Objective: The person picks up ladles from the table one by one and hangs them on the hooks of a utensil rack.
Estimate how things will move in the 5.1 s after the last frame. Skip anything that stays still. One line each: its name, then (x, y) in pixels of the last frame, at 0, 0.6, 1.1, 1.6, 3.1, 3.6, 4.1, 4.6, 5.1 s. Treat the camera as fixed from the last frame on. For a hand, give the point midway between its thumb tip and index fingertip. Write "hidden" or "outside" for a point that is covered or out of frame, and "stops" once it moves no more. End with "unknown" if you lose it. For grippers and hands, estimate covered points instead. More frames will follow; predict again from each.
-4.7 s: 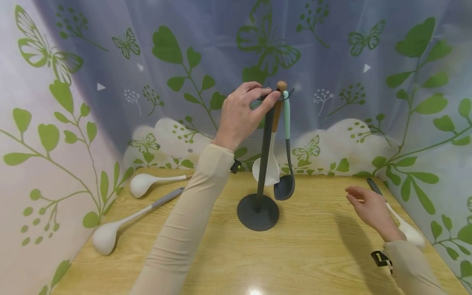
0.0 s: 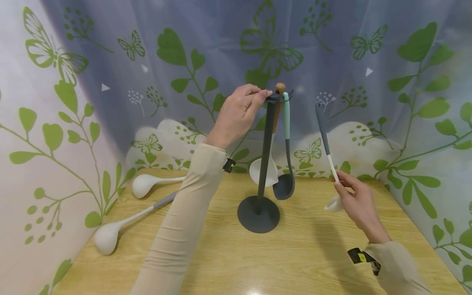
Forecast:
white ladle with dark gray handle: (331, 163) (321, 156) (318, 158) (313, 157) (297, 159) (294, 160) (291, 160) stops
right hand: (329, 175) (320, 170) (317, 170) (315, 171) (296, 175) (293, 173) (291, 168) (294, 140) (287, 95)

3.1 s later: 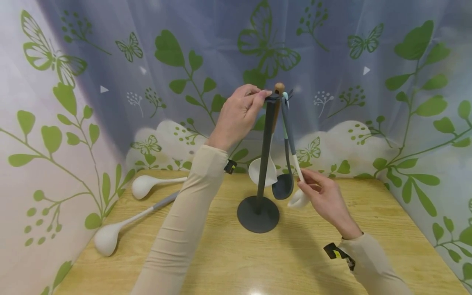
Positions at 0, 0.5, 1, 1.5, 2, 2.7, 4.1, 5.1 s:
left hand: (266, 98) (266, 98) (265, 97) (264, 96) (264, 98) (261, 98) (261, 94) (246, 108)
right hand: (295, 174) (292, 173) (290, 168) (292, 139) (284, 95) (266, 98) stops

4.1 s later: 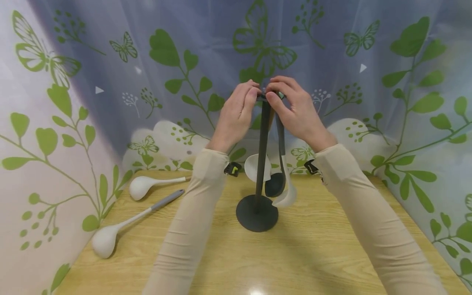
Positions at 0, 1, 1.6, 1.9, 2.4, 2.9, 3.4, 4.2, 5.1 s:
white ladle with light gray handle: (140, 215) (140, 215) (140, 215) (140, 215) (140, 215) (140, 215) (148, 211) (145, 214) (158, 201)
left hand: (258, 93) (242, 108) (227, 130) (216, 138) (203, 161) (187, 184) (166, 203) (159, 208) (170, 195)

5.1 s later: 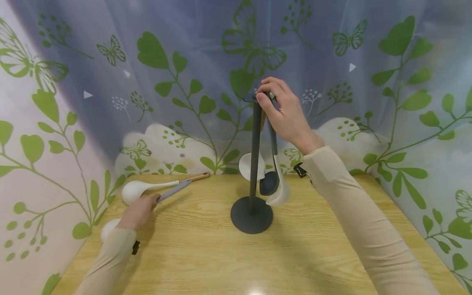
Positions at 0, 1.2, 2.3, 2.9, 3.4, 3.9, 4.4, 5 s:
white ladle with light gray handle: (148, 206) (180, 171) (203, 139) (214, 132) (221, 130) (231, 135) (234, 135) (236, 135)
left hand: (163, 199) (188, 165) (211, 136) (220, 127) (226, 127) (234, 129) (237, 129) (239, 131)

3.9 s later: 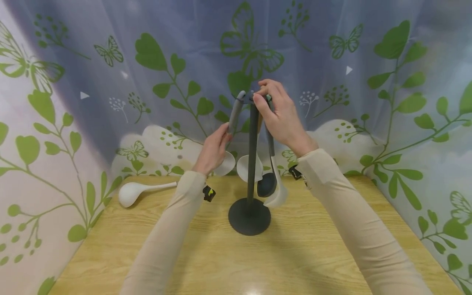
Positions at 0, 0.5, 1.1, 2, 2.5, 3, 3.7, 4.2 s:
left hand: (232, 131) (235, 131) (237, 132) (228, 131) (213, 144) (202, 161) (177, 179) (170, 184)

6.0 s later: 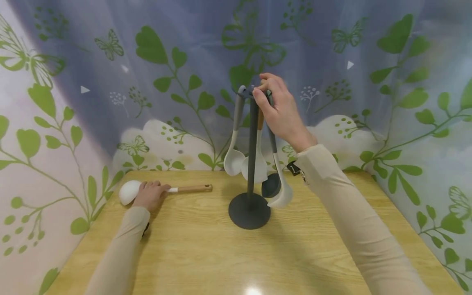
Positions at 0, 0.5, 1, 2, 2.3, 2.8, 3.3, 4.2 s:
white ladle with wooden handle: (168, 190) (167, 180) (173, 169) (187, 147) (196, 143) (205, 138) (210, 137) (219, 138)
left hand: (174, 188) (174, 178) (178, 168) (192, 148) (201, 144) (209, 140) (213, 139) (221, 141)

